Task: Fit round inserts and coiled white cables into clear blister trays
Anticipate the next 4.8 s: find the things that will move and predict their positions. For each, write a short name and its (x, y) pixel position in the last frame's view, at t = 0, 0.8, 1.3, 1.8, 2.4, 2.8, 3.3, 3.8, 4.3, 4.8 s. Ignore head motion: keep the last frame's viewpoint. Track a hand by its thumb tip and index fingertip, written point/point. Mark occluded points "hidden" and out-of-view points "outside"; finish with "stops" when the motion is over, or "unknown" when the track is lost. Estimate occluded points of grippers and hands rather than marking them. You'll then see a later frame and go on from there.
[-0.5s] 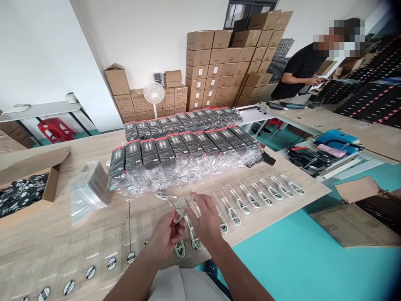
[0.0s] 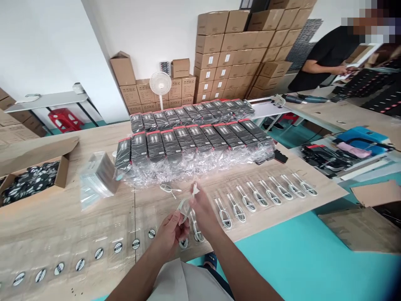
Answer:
coiled white cable: (186, 206) (169, 217) (235, 249) outside outside outside outside outside (342, 195) (332, 178)
clear blister tray with round insert: (152, 229) (154, 220) (223, 246) outside outside outside outside outside (355, 193) (345, 177)
left hand: (180, 209)/(181, 223) (154, 242)/(157, 251) (215, 227)/(204, 212) (389, 284)/(355, 258) outside outside outside outside/(392, 203) (335, 177)/(321, 182) (336, 163)/(316, 165)
right hand: (189, 196)/(186, 190) (162, 226)/(165, 223) (233, 254)/(234, 249) outside outside outside outside (397, 212)/outside (334, 189)/(327, 192) (323, 169)/(317, 175)

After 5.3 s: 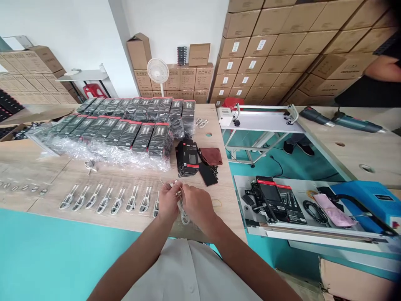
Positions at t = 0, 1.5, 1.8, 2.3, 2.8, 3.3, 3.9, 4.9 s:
coiled white cable: (183, 207) (181, 206) (186, 210) (187, 209) (168, 212) (54, 190) hidden (59, 191)
clear blister tray with round insert: (182, 205) (181, 204) (186, 208) (187, 209) (168, 211) (54, 190) hidden (59, 190)
coiled white cable: (90, 166) (90, 166) (90, 166) (90, 166) (90, 166) (90, 166) (90, 166) (114, 205)
left hand: (182, 180)/(177, 184) (184, 183)/(180, 186) (190, 189)/(184, 191) (189, 193)/(185, 188) (161, 208)/(149, 198) (52, 189)/(52, 184) (74, 175)/(80, 167) (87, 205)/(98, 204)
right hand: (184, 191)/(183, 193) (183, 204)/(185, 202) (185, 205)/(188, 202) (184, 218)/(185, 207) (167, 224)/(166, 208) (133, 209)/(138, 208) (104, 216)/(112, 215) (95, 191)/(95, 193)

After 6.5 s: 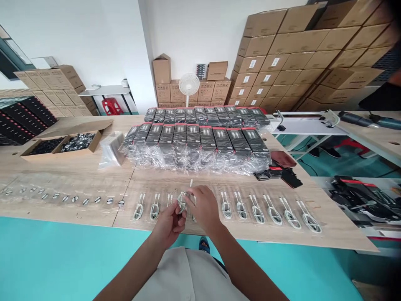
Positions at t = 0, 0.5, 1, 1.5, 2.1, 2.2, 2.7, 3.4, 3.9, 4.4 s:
coiled white cable: (184, 201) (179, 203) (176, 196) (146, 197) (158, 185) (162, 184) (166, 182) (160, 187) (156, 194) (154, 193)
clear blister tray with round insert: (122, 201) (122, 201) (122, 201) (110, 194) (134, 183) (136, 181) (148, 185) (146, 186) stops
left hand: (177, 198)/(176, 211) (177, 200)/(178, 215) (143, 207)/(141, 203) (120, 204)/(124, 207) (134, 192)/(138, 185) (133, 181)/(129, 167) (145, 172)/(147, 174) (146, 176)/(143, 167) (145, 173)/(144, 176) (144, 173)/(142, 177)
right hand: (187, 194)/(186, 193) (186, 186)/(185, 183) (171, 184)/(168, 185) (133, 187)/(135, 189) (140, 181)/(147, 181) (143, 180)/(150, 181) (156, 176)/(158, 178) (150, 179)/(151, 185) (145, 182)/(147, 187) (145, 185)/(147, 190)

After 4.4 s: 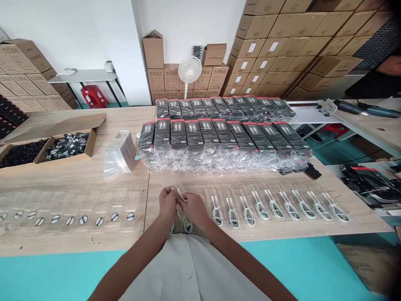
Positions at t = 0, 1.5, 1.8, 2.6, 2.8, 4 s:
coiled white cable: (182, 203) (186, 206) (184, 205) (184, 202) (185, 205) (182, 212)
left hand: (178, 186)/(174, 190) (184, 189)/(180, 187) (185, 185)/(182, 189) (176, 184)/(175, 187) (178, 184)/(177, 188) (181, 190)/(178, 191)
right hand: (178, 199)/(181, 206) (185, 196)/(188, 202) (186, 194)/(187, 200) (189, 207)/(190, 197) (191, 212)/(190, 201) (183, 212)/(179, 206)

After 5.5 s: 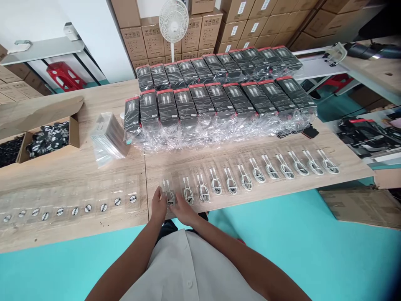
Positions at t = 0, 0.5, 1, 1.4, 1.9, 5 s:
coiled white cable: (170, 199) (170, 199) (170, 199) (170, 199) (176, 196) (190, 197)
clear blister tray with round insert: (169, 199) (169, 199) (169, 199) (169, 199) (176, 195) (190, 197)
coiled white cable: (169, 194) (165, 194) (162, 196) (157, 195) (174, 191) (189, 193)
clear blister tray with round insert: (169, 192) (165, 193) (162, 195) (156, 193) (174, 190) (189, 193)
blister tray with white cable: (187, 191) (187, 191) (187, 191) (187, 191) (187, 191) (191, 199)
blister tray with white cable: (203, 189) (203, 189) (203, 189) (203, 189) (203, 189) (192, 200)
left hand: (169, 193)/(165, 185) (163, 193)/(162, 187) (160, 196)/(159, 189) (157, 194)/(156, 187) (162, 178)/(163, 171) (191, 188)/(189, 187)
right hand: (170, 207)/(169, 195) (172, 206)/(172, 192) (170, 195)/(169, 191) (170, 192)/(173, 176) (184, 188)/(180, 169) (194, 198)/(195, 182)

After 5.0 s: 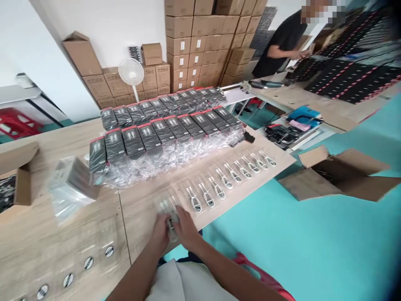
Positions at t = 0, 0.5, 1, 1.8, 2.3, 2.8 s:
coiled white cable: (170, 222) (179, 209) (188, 204) (206, 195) (211, 193) (217, 190)
clear blister tray with round insert: (170, 222) (179, 209) (188, 204) (206, 195) (211, 193) (217, 190)
coiled white cable: (169, 218) (178, 206) (189, 200) (207, 191) (212, 189) (217, 186)
clear blister tray with round insert: (169, 218) (178, 206) (189, 200) (207, 191) (212, 189) (217, 186)
blister tray with white cable: (171, 224) (180, 211) (189, 205) (208, 196) (213, 194) (218, 191)
blister tray with white cable: (172, 226) (181, 212) (192, 205) (210, 196) (216, 193) (221, 190)
blister tray with white cable: (194, 200) (194, 200) (201, 203) (220, 190) (227, 186) (234, 182)
blister tray with white cable: (207, 196) (207, 196) (207, 196) (210, 199) (215, 196) (220, 192)
left hand: (169, 213)/(168, 212) (180, 205)/(179, 200) (190, 202)/(190, 198) (207, 195)/(205, 191) unknown
right hand: (175, 222)/(173, 205) (183, 215)/(186, 200) (192, 213)/(194, 199) unknown

